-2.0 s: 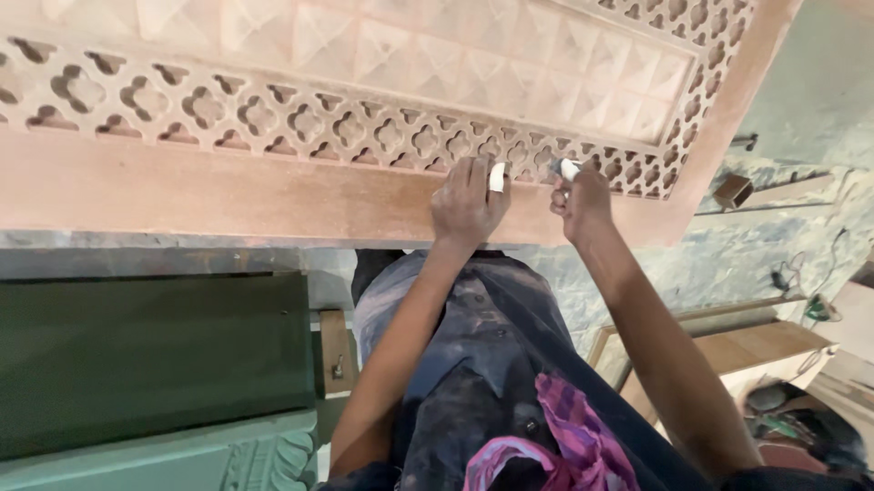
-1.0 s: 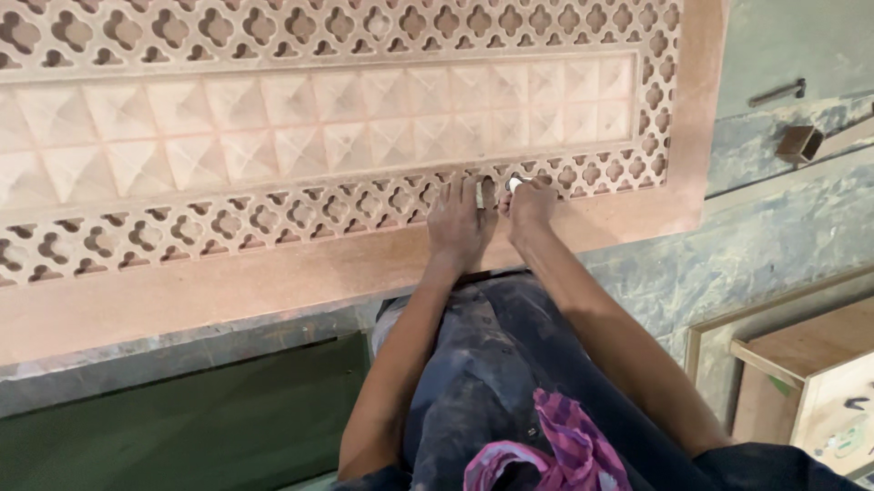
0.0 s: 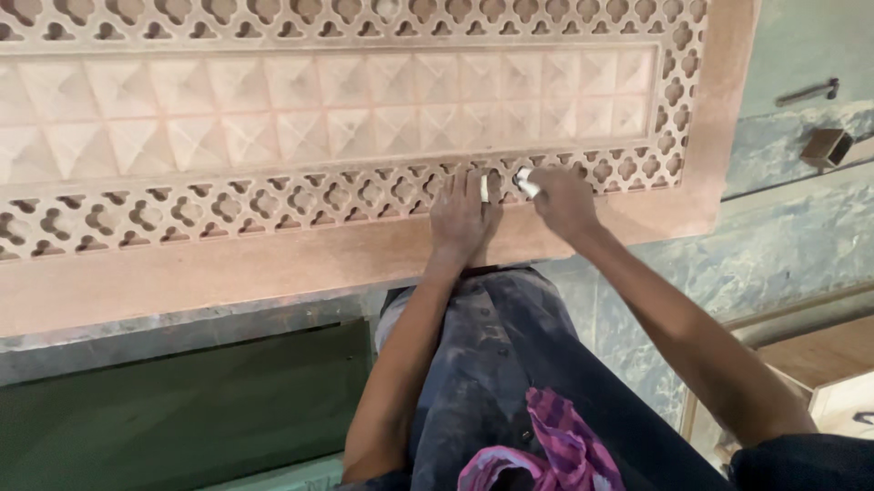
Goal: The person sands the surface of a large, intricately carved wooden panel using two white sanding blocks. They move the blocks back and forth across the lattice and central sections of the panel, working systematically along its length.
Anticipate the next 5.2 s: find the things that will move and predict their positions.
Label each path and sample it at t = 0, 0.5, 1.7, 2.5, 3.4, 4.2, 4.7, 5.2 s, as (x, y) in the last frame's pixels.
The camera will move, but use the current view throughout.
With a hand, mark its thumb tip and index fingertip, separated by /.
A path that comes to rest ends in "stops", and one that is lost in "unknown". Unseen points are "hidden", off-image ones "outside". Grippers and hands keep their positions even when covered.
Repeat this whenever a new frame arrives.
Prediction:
small folded grey sandpaper: (519, 179) (531, 171) (520, 160) (523, 176) (557, 162) (558, 190) (549, 167) (552, 173)
left hand: (490, 194)/(478, 172) (491, 191)/(479, 172) (505, 202)/(486, 190) (507, 197)/(487, 190) (509, 192)/(486, 179) (517, 202)/(500, 189) (540, 215)/(525, 204) (526, 209)/(513, 193)
right hand: (539, 190)/(528, 177) (557, 176)/(549, 173) (539, 158)/(523, 151) (534, 176)/(521, 174) (575, 169)/(557, 158) (568, 201)/(556, 190) (554, 173)/(547, 164) (570, 179)/(556, 174)

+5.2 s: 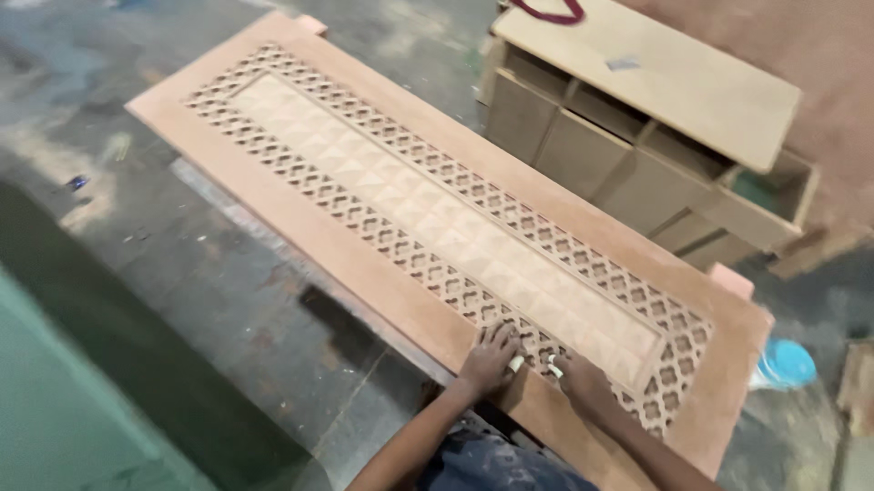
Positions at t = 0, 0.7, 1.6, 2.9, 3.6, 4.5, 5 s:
small folded grey sandpaper: (553, 363) (558, 364) (560, 372) (549, 370) (555, 381) (561, 367) (570, 367)

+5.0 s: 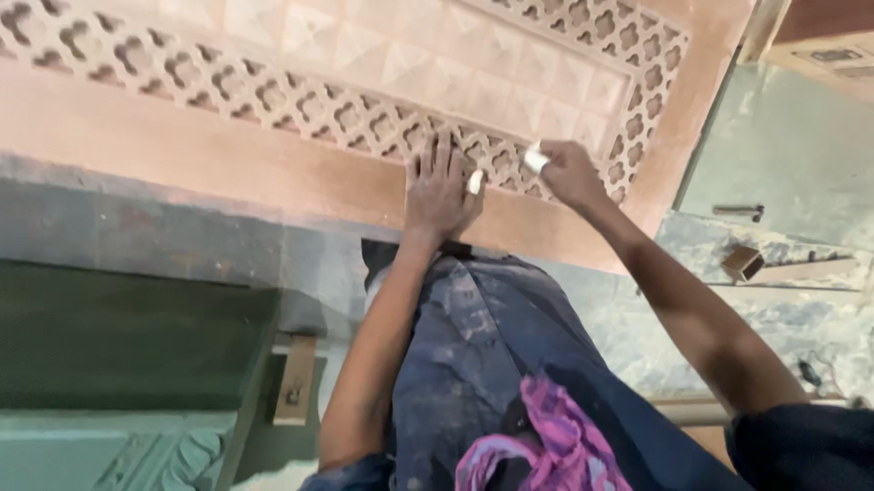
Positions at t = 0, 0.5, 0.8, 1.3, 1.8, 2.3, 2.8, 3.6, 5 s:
small folded grey sandpaper: (529, 157) (509, 166) (507, 166) (545, 124) (499, 191) (512, 173) (509, 158) (507, 187) (503, 184)
left hand: (479, 179)/(461, 155) (480, 176)/(461, 153) (477, 178)/(462, 156) (467, 181)/(463, 151) (501, 180)/(499, 176) (501, 164)/(508, 159) (509, 160)/(519, 155) (491, 180)/(503, 162) (504, 178)/(495, 183)
right hand: (537, 162)/(527, 161) (524, 182)/(513, 174) (522, 182)/(512, 168) (578, 134)/(562, 127) (501, 191)/(502, 176) (509, 177)/(513, 167) (500, 172)/(508, 154) (497, 199)/(512, 192) (501, 190)/(516, 182)

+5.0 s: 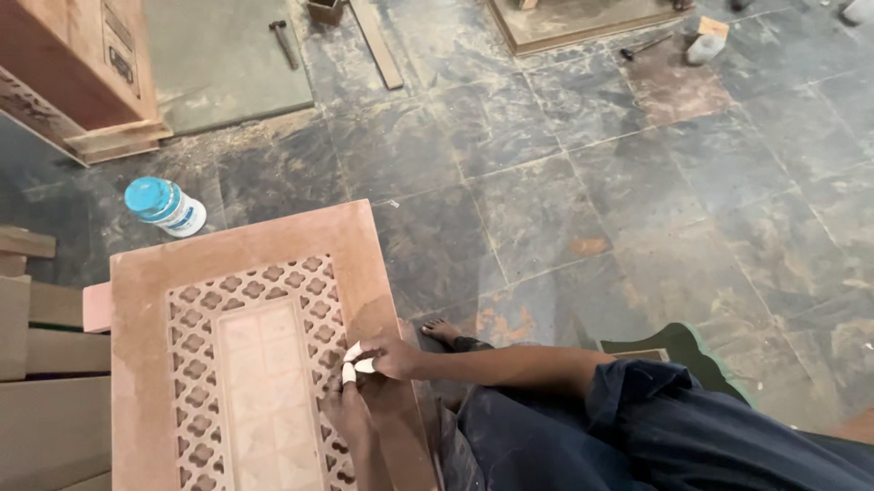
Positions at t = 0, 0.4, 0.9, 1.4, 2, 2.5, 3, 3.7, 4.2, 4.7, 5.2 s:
small folded grey sandpaper: (354, 366) (352, 366) (340, 383) (319, 383) hidden hidden hidden hidden hidden hidden hidden
left hand: (349, 369)/(357, 368) (343, 378)/(351, 369) (332, 393)/(346, 383) (328, 396)/(322, 383) (349, 378)/(335, 366) (349, 380)/(338, 372) (343, 387)/(338, 379) (351, 397)/(336, 368) (343, 386)/(336, 375) stops
right hand: (359, 365)/(347, 357) (366, 364)/(350, 363) (358, 372)/(346, 376) (360, 310)/(348, 309) (362, 325)/(344, 318) (352, 329)/(342, 316) (356, 333)/(345, 315) (373, 342)/(349, 322) (369, 333)/(348, 317) stops

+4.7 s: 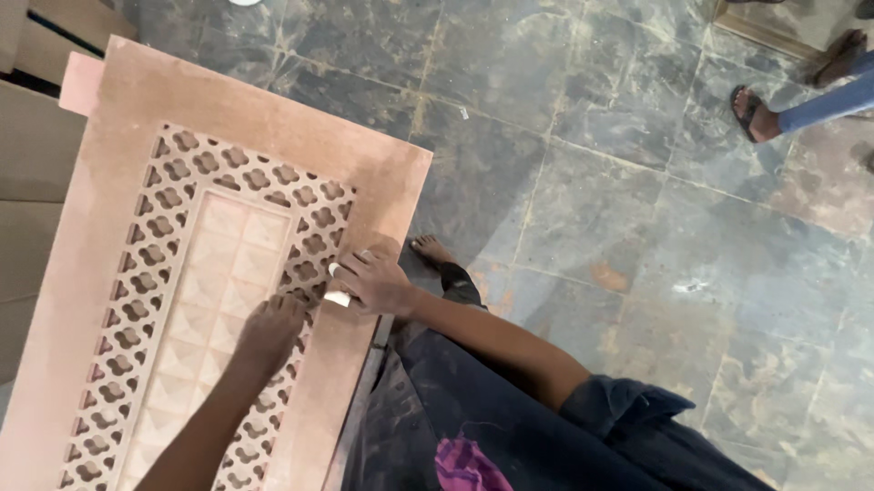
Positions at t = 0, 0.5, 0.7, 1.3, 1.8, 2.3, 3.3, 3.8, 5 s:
small folded grey sandpaper: hidden hidden hidden (298, 310) hidden hidden (294, 312) (319, 333) (301, 296)
left hand: (292, 328)/(298, 314) (297, 326)/(301, 308) (296, 308)/(294, 300) (286, 331)/(290, 305) (281, 305)/(287, 297) (281, 315)/(293, 297) (288, 317)/(281, 312) (323, 347)/(323, 332) (309, 331)/(293, 332)
right hand: (345, 301)/(335, 273) (340, 301)/(335, 272) (345, 302)/(333, 277) (346, 292)/(336, 271) (335, 293)/(330, 273) (338, 288)/(342, 270) (348, 303)/(335, 281) (342, 283)/(338, 275) (317, 283)/(301, 299)

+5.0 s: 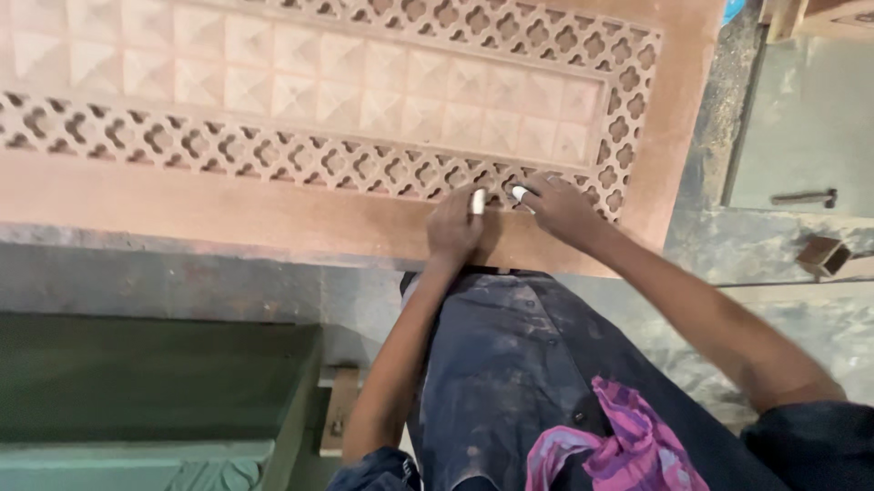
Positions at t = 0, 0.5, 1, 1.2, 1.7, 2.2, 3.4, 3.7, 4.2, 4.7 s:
small folded grey sandpaper: (516, 191) (517, 196) (538, 193) (544, 192) (538, 192) (555, 195) (549, 196) (541, 196) stops
left hand: (478, 203)/(475, 187) (482, 207)/(476, 190) (486, 205)/(478, 192) (488, 208)/(479, 192) (484, 206)/(476, 192) (487, 210)/(479, 194) (497, 204)/(488, 196) stops
right hand: (533, 205)/(515, 191) (531, 190)/(525, 187) (569, 205)/(546, 193) (563, 205)/(550, 194) (559, 191)/(554, 195) (555, 197)/(551, 202) (571, 193)/(567, 189) (554, 194)/(548, 190) (554, 189)/(554, 193) (563, 208)/(550, 204)

